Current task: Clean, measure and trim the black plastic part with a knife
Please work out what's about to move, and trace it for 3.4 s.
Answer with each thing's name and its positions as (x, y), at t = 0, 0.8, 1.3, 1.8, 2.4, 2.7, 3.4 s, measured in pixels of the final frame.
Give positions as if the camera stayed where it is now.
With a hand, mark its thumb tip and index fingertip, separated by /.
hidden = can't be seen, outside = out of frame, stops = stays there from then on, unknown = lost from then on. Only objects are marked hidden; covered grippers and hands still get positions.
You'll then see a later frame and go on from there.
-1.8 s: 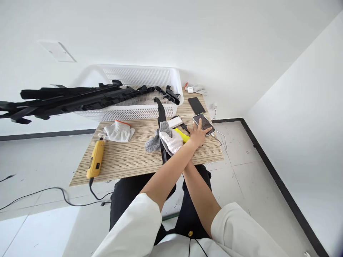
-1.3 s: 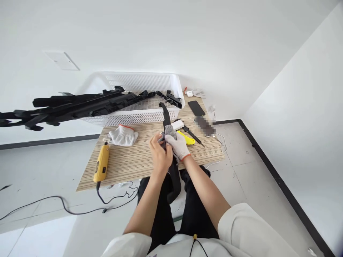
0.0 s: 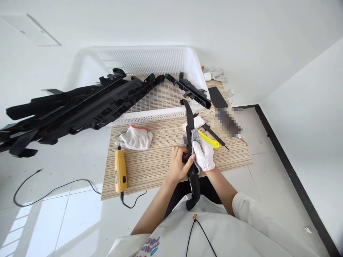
long black plastic part: (191, 151) (190, 149) (187, 146) (183, 148) (184, 152) (184, 153) (178, 145)
grey cleaning cloth: (195, 143) (197, 141) (191, 143) (190, 145) (192, 147) (200, 135) (170, 110)
left hand: (192, 155)/(188, 155) (187, 151)/(188, 153) (183, 148)/(180, 157) (178, 148)/(177, 158) (180, 150)/(177, 159) (180, 151)/(179, 157) (184, 148)/(185, 147)
right hand: (193, 142)/(191, 144) (196, 139)/(193, 143) (182, 147)/(186, 143) (183, 149)/(181, 143) (188, 143)/(186, 141) (192, 146)/(192, 132) (156, 138)/(163, 113)

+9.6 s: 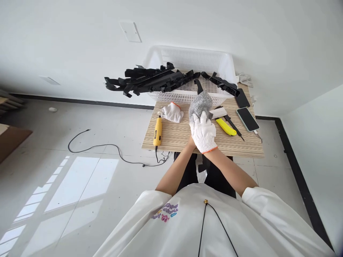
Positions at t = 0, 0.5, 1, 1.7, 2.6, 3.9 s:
long black plastic part: (203, 123) (202, 123) (202, 123) (199, 125) (196, 120) (195, 110)
grey cleaning cloth: (200, 106) (201, 108) (200, 97) (200, 87) (195, 123) (197, 110)
right hand: (191, 121)/(194, 113) (190, 122)/(194, 114) (191, 108)/(193, 100) (189, 94)/(192, 88) (190, 139)/(190, 128) (188, 132)/(192, 121)

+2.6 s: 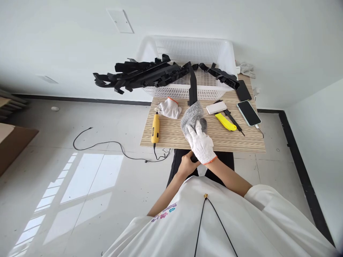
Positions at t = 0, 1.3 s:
long black plastic part: (194, 116) (192, 106)
grey cleaning cloth: (193, 119) (194, 105)
left hand: (200, 160)/(195, 160) (198, 152)/(193, 154)
right hand: (188, 136)/(189, 124) (185, 129)/(190, 117)

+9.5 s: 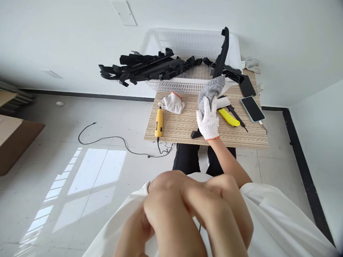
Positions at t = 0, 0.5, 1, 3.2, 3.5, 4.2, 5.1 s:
long black plastic part: (214, 86) (214, 86) (209, 86) (195, 85) (197, 84) (205, 85) (206, 84)
grey cleaning cloth: (211, 91) (210, 92) (207, 91) (198, 88) (199, 86) hidden (206, 88)
right hand: (199, 111)/(205, 98) (199, 111)/(205, 98) (197, 112)/(201, 98) (185, 107)/(186, 91) (189, 104)/(191, 90) unknown

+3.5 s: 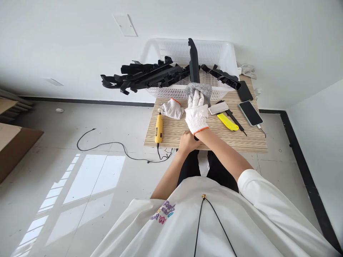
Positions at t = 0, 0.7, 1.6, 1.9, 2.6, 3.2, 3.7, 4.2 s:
long black plastic part: (196, 90) (204, 91) (205, 90) (208, 91) (210, 91) (208, 90) (205, 90) (199, 88)
grey cleaning cloth: (198, 92) hidden (205, 94) (206, 97) (209, 102) (207, 103) (205, 112) (199, 113)

